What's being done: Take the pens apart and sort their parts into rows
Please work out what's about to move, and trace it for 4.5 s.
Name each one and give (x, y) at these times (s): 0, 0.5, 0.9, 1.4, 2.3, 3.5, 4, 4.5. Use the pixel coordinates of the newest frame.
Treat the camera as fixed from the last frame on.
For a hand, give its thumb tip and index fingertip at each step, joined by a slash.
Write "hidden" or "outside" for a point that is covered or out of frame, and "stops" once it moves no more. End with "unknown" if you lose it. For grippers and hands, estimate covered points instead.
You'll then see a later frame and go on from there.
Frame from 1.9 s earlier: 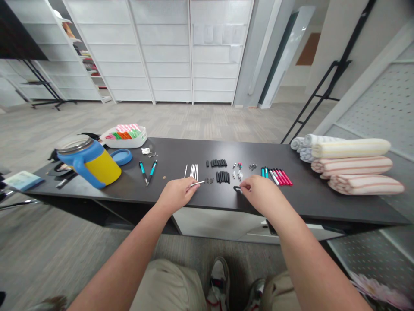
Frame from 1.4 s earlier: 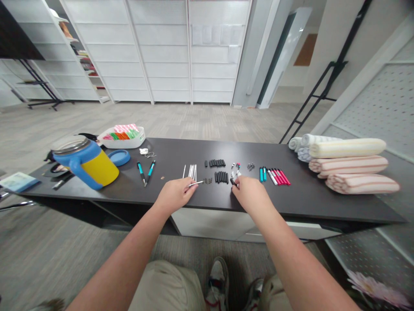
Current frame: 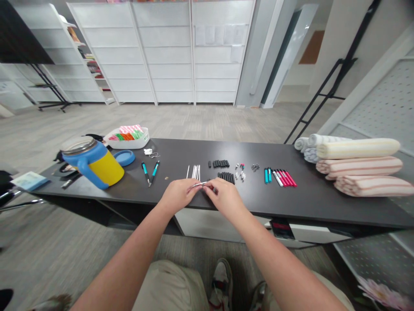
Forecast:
white ink refill: (199, 184) (198, 182) (200, 186) (204, 185) (210, 175) (188, 174) stops
white pen barrel: hidden hidden hidden hidden hidden hidden (189, 175) (225, 183)
left hand: (199, 187)/(200, 190) (197, 185)/(199, 184) (199, 188)/(203, 185) (202, 189)/(206, 185) (197, 181)/(198, 186) (181, 172)/(186, 173) (184, 169)/(182, 173) (221, 189)/(219, 188)
right hand: (206, 189)/(204, 189) (207, 184)/(207, 187) (208, 186)/(207, 188) (213, 191)/(211, 185) (226, 170)/(225, 174) (215, 185)/(212, 186) (207, 193)/(205, 182) (226, 184)/(225, 182)

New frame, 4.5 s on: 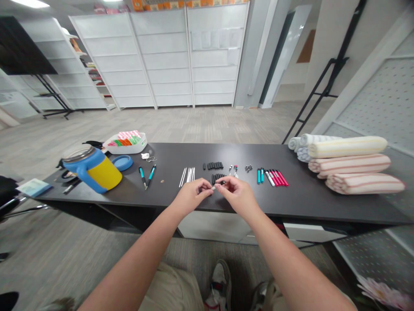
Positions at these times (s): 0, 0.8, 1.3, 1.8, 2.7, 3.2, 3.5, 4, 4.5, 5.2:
white pen barrel: (215, 185) (206, 193) (216, 191) (228, 184) (253, 185) (254, 185) (253, 185) (251, 183) (250, 182) (253, 180)
left hand: (212, 191)/(211, 190) (216, 197)/(216, 196) (212, 196)/(214, 197) (214, 195)/(213, 197) (232, 185)/(232, 184) (234, 183)/(234, 182) (234, 182)/(233, 181) (233, 182)/(233, 181) (232, 180)/(232, 180) (228, 183)/(224, 184)
right hand: (216, 186)/(216, 184) (232, 176)/(228, 177) (217, 193)/(217, 193) (221, 184)/(221, 185) (243, 188)/(246, 188) (244, 188)/(247, 187) (244, 187)/(247, 187) (243, 186)/(245, 186) (241, 184)/(244, 185) (244, 179)/(248, 180)

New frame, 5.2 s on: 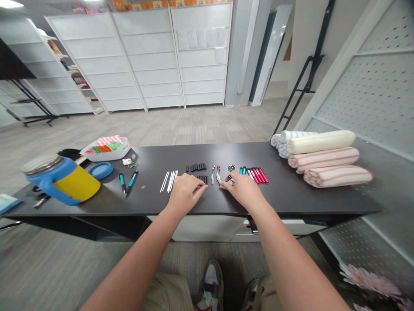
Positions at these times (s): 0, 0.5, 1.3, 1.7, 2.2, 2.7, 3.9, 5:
white pen barrel: (230, 181) (273, 172) (268, 173) (267, 177) stops
teal pen: (132, 181) (132, 181) (132, 181) (134, 174) (146, 172) (198, 186) stops
left hand: (206, 186)/(203, 187) (203, 189)/(202, 190) (199, 189)/(198, 192) (143, 183)/(142, 182) (140, 179)/(138, 179) (191, 189)/(193, 187) stops
right hand: (223, 181)/(228, 181) (276, 173)/(276, 173) (271, 175)/(272, 177) (266, 173)/(269, 176) (248, 167)/(250, 171) (209, 186)/(212, 196) (210, 190)/(210, 187) (220, 183)/(219, 182)

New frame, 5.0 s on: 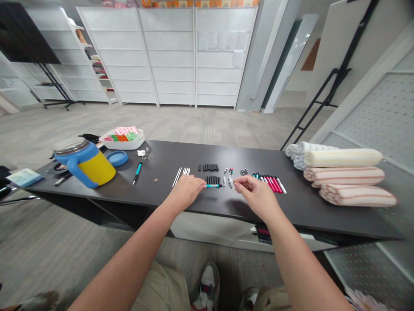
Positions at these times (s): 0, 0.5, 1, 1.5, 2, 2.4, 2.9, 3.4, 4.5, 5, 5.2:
teal pen: (212, 186) (210, 184) (210, 183) (210, 184) (204, 185) (195, 180) (213, 188) stops
left hand: (205, 187)/(205, 187) (205, 186)/(204, 186) (205, 185)/(204, 185) (206, 189)/(206, 186) (204, 187)/(202, 176) (197, 175)/(199, 174) (210, 194)/(213, 188) stops
right hand: (236, 185)/(234, 184) (242, 173)/(238, 170) (238, 174)/(235, 165) (231, 177)/(229, 173) (212, 194)/(209, 193) (213, 189)/(211, 189) (219, 187)/(222, 199) (219, 191)/(218, 193) (251, 177)/(248, 176) (250, 176)/(248, 172) (249, 174)/(249, 171)

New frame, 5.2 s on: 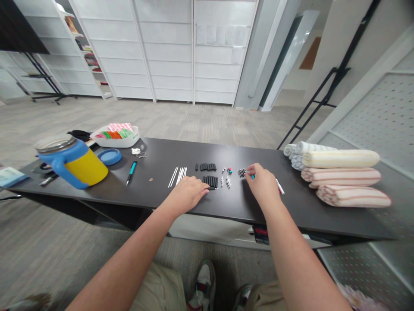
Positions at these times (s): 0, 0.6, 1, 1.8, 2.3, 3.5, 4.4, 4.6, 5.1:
teal pen: (211, 189) (209, 192) (210, 191) (206, 190) (209, 189) (207, 193) (206, 196) (207, 193) (207, 189)
black rubber pen grip: hidden hidden hidden (210, 189) (213, 190) (212, 193) hidden hidden (225, 161)
left hand: (207, 192)/(209, 190) (208, 194)/(210, 190) (206, 194)/(203, 194) (206, 195)/(204, 191) (206, 193)/(205, 192) (212, 206)/(212, 183) (216, 210)/(203, 197) (214, 203)/(202, 196) (209, 192)/(201, 193)
right hand: (247, 175)/(247, 172) (212, 193)/(210, 192) (211, 193)/(209, 193) (212, 194)/(209, 191) (213, 194)/(210, 190) (205, 199)/(204, 192) (208, 200)/(208, 198) (220, 196)/(220, 192) (227, 164)/(224, 162)

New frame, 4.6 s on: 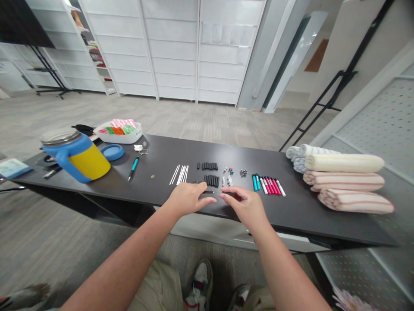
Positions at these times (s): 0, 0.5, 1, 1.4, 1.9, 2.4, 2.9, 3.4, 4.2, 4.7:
black rubber pen grip: hidden (227, 160) (219, 165) stops
left hand: (215, 201)/(203, 194) (211, 191)/(202, 192) (210, 190)/(202, 191) (210, 190)/(202, 190) (209, 189)/(202, 189) (210, 198)/(206, 194) (213, 198)/(206, 196) stops
right hand: (222, 195)/(221, 191) (229, 163)/(226, 161) (222, 163)/(220, 163) (220, 164)/(219, 165) (217, 159)/(217, 161) (211, 190)/(212, 195) (219, 194)/(216, 198) (219, 193)/(219, 203) (221, 192)/(220, 196) (219, 195)/(219, 191)

